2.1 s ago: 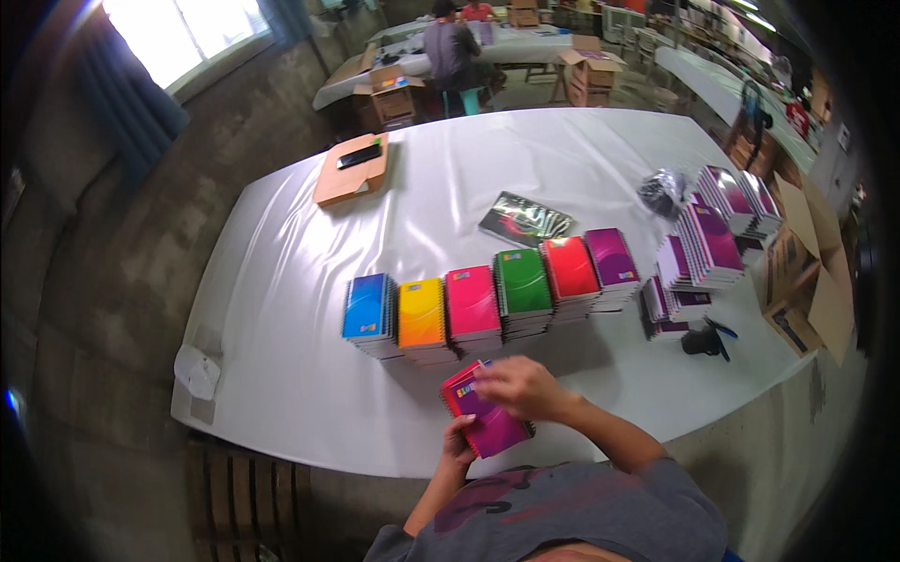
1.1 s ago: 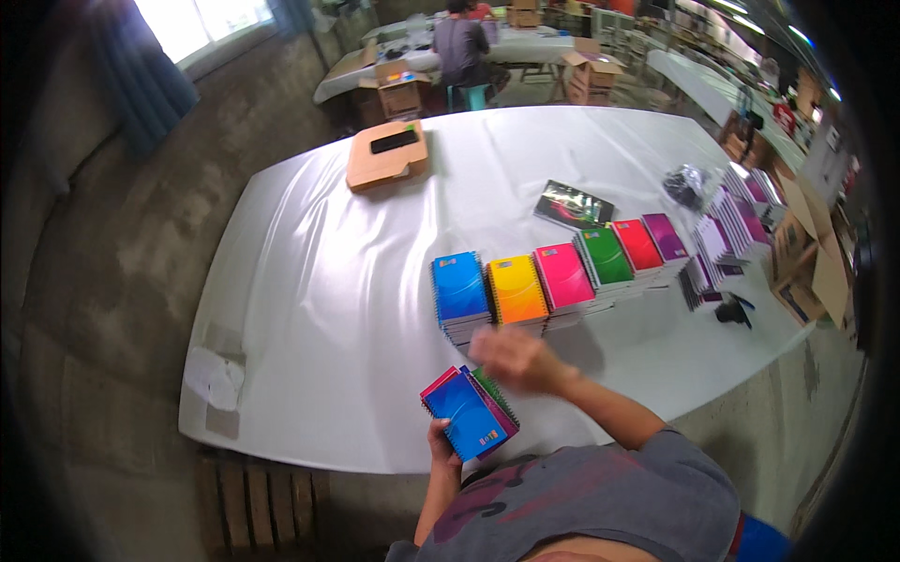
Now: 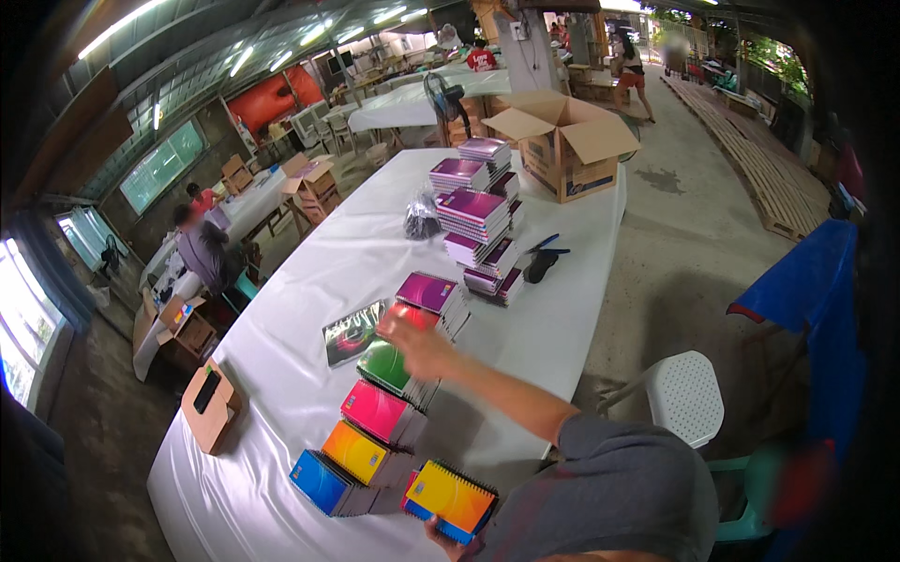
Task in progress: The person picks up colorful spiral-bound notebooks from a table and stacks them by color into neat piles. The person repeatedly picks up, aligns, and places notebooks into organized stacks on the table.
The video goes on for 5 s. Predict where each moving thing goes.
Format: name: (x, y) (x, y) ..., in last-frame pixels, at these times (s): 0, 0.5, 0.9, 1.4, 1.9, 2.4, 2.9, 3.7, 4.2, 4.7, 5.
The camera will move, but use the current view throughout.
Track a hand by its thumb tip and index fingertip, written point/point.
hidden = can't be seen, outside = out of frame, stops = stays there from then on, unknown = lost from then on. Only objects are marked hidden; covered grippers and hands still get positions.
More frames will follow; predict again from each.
bundle of assorted spiral notebooks: (449, 503) (474, 447) (488, 424) (482, 411) (484, 384) (498, 392) (498, 400) (480, 435) stops
blue spiral notebook: (436, 523) (464, 469) (475, 444) hidden hidden hidden hidden hidden hidden hidden hidden
yellow spiral notebook: (451, 496) (475, 436) (489, 409) (474, 378) hidden hidden hidden hidden (457, 428) stops
purple spiral notebook: (426, 291) (426, 291) (435, 288) (484, 421) hidden hidden hidden (479, 434) (481, 434) (468, 444) (432, 490)
green spiral notebook: (385, 365) (385, 365) (385, 365) (385, 365) (385, 365) (385, 365) (385, 365) (385, 365) (385, 365) (386, 360) (445, 386)
left hand: (435, 518)/(440, 496) (458, 465)/(464, 447) (456, 444)/(469, 425) (465, 437)/(475, 416) (499, 409)/(451, 395) (526, 402)/(477, 397) (516, 406)/(476, 406) (477, 436)/(465, 456) (467, 441)/(460, 450) (458, 449)/(449, 455) (420, 502)/(415, 503)
right hand: (414, 364)/(386, 330) (460, 309)/(445, 303) (462, 312)/(452, 302) (510, 428)/(492, 408) (505, 406)/(476, 366) (510, 412)/(489, 378) (507, 415)/(495, 389) (484, 427)/(478, 401) (427, 378)/(397, 366) (424, 355)/(405, 349) (481, 390)/(465, 392)

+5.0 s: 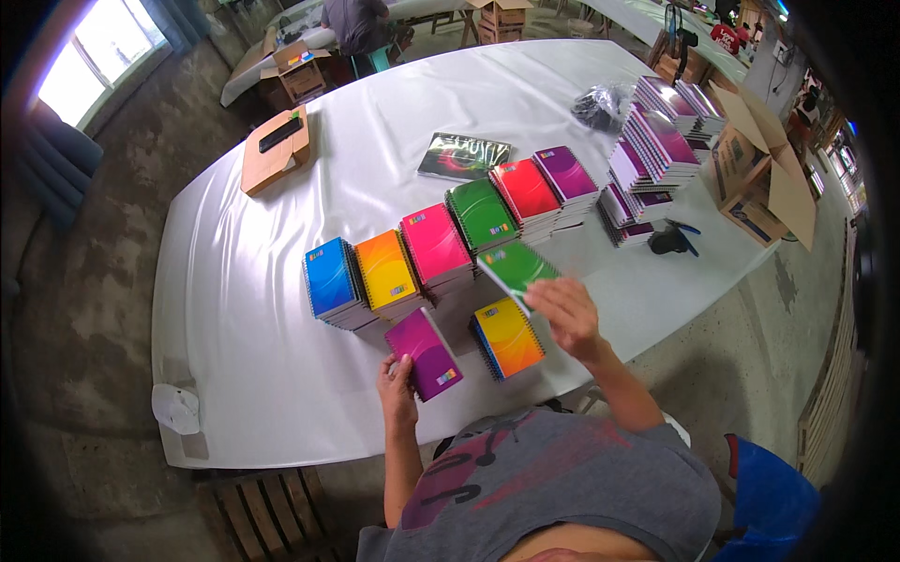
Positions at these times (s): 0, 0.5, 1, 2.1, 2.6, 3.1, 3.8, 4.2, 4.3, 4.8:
bundle of assorted spiral notebooks: (508, 339) (508, 339) (509, 352) (489, 330) (486, 326) (481, 337) (482, 331) (485, 327) stops
purple spiral notebook: (423, 354) (450, 376) (510, 349) hidden hidden hidden hidden hidden hidden hidden
green spiral notebook: (519, 274) (521, 344) hidden hidden hidden hidden hidden hidden hidden hidden
left hand: (405, 357)/(399, 353) (436, 363)/(440, 349) (521, 337)/(529, 332) (497, 360)/(457, 297) (501, 356)/(467, 312) (497, 361)/(465, 317) (492, 359)/(466, 309) (499, 358)/(465, 307) (499, 356)/(466, 310) (497, 352)/(470, 312)
right hand: (545, 304)/(532, 295) (531, 317)/(523, 323) (517, 289)/(513, 277) (499, 361)/(503, 297) (487, 352)/(498, 309) (487, 358)/(493, 318) (502, 354)/(497, 309) (488, 355)/(495, 307) stops

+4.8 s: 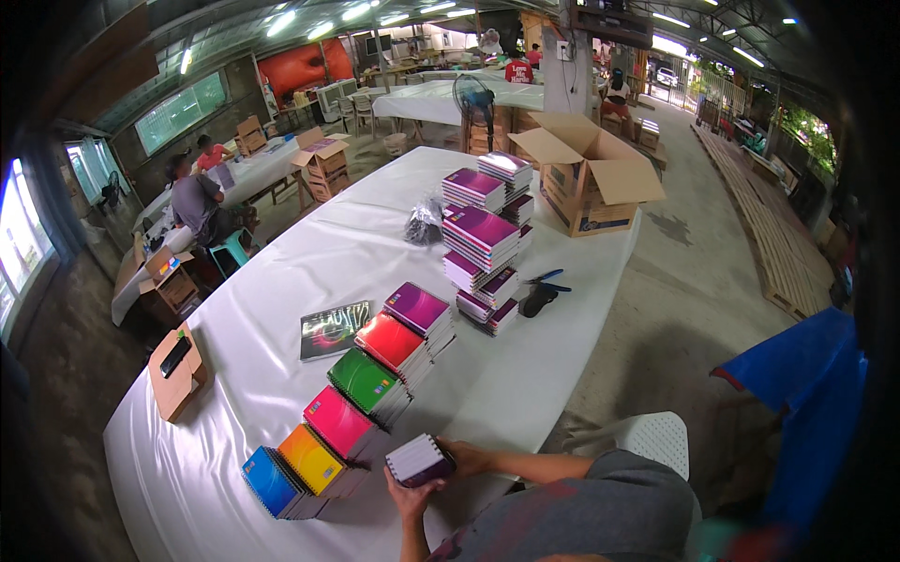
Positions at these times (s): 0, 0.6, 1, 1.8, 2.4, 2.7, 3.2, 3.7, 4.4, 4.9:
bundle of assorted spiral notebooks: (419, 461) (458, 452) (462, 452) (452, 454) (436, 465) (434, 467) (422, 464) (427, 469) (481, 405) (467, 294)
left hand: (441, 478)/(401, 459) (423, 445)/(429, 445) (425, 445)/(426, 450) (437, 459)/(413, 441) (385, 465)/(430, 438) (382, 468)/(427, 440) (386, 479)/(404, 442) (447, 485)/(409, 462) (476, 447)/(449, 426) (434, 315)/(436, 304)
right hand: (438, 484)/(424, 448) (483, 445)/(450, 440) (490, 445)/(452, 440) (471, 457)/(447, 437) (456, 470)/(448, 442) (456, 466)/(445, 443) (448, 478)/(433, 442) (443, 483)/(429, 450) (486, 430)/(482, 403) (530, 282)/(518, 235)

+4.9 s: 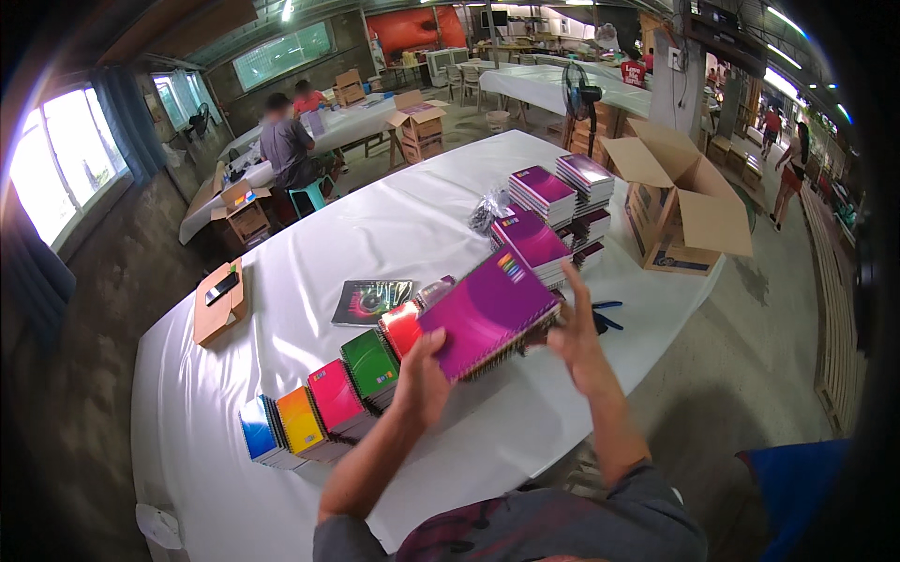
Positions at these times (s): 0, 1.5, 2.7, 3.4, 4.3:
bundle of assorted spiral notebooks: (488, 315) (529, 219) stops
left hand: (441, 330)/(454, 314) (335, 370)/(352, 360) (208, 486)/(213, 480) (234, 485)/(238, 484) (270, 489)/(276, 490)
right hand: (550, 330)/(564, 264) (638, 240)/(652, 224) (277, 468)/(259, 446) (282, 453)/(271, 435) (271, 456)/(267, 442)

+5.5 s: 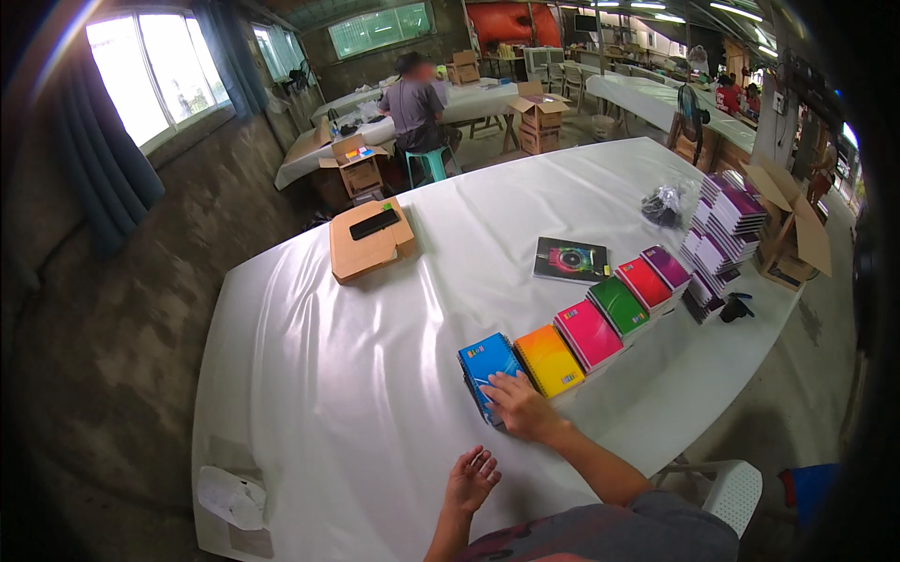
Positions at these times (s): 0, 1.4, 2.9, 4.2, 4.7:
blue spiral notebook: (491, 371) (521, 480) hidden hidden hidden
yellow spiral notebook: (548, 360) (548, 360) (551, 477) (570, 443) (564, 437)
pink spiral notebook: (588, 333) (588, 333) (588, 333) (559, 488) (564, 480)
left hand: (470, 452)/(478, 451) (503, 487)/(537, 444) (527, 478)/(562, 445) (541, 505)/(584, 453) (553, 485)/(582, 446)
right hand: (492, 405)/(486, 388) (565, 397)/(543, 374) (598, 357)/(584, 340) (602, 405)/(579, 396) (630, 331)/(618, 311)

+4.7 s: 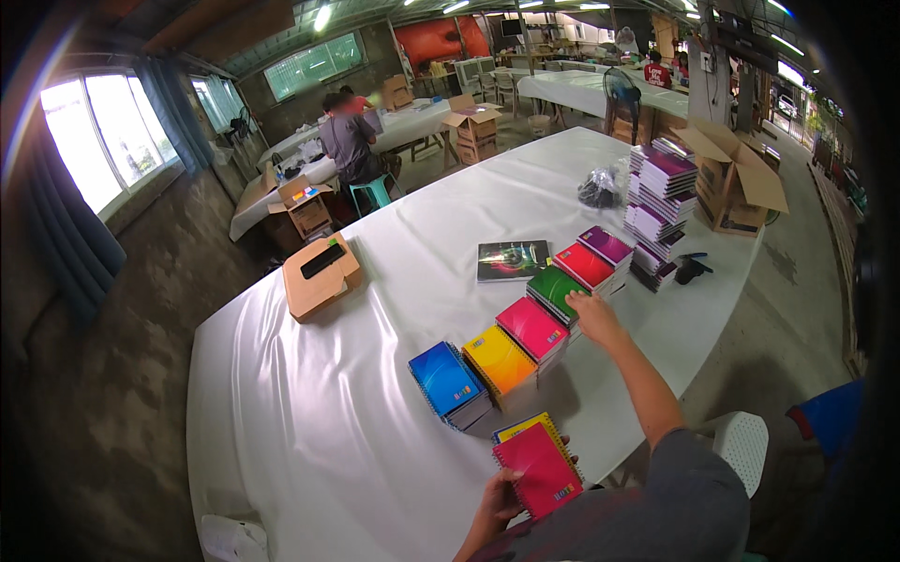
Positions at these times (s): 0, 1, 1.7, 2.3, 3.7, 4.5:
yellow spiral notebook: (526, 429) (572, 402) (565, 356) (596, 360) hidden hidden
pink spiral notebook: (539, 471) (561, 431) (549, 391) hidden hidden hidden
green spiral notebook: (558, 292) (607, 435) (603, 384) (624, 368) hidden hidden
red spiral notebook: (584, 264) (584, 264) (587, 260) (612, 408) (457, 507) hidden
purple spiral notebook: (606, 244) (606, 244) (606, 244) (602, 247) (482, 488) (496, 467)
blue spiral notebook: (444, 378) (444, 378) (444, 378) (444, 378) (445, 378) (476, 488)
left hand: (523, 476)/(549, 435) (594, 445)/(608, 405) (578, 374)/(601, 362) (594, 398)/(612, 368) (457, 505)/(469, 467) (446, 494)/(479, 456)
right hand: (583, 317)/(567, 300) (619, 390)/(609, 406) (611, 273)/(606, 268) (619, 275)/(601, 253) (460, 407)/(442, 397) (525, 385)/(509, 369)

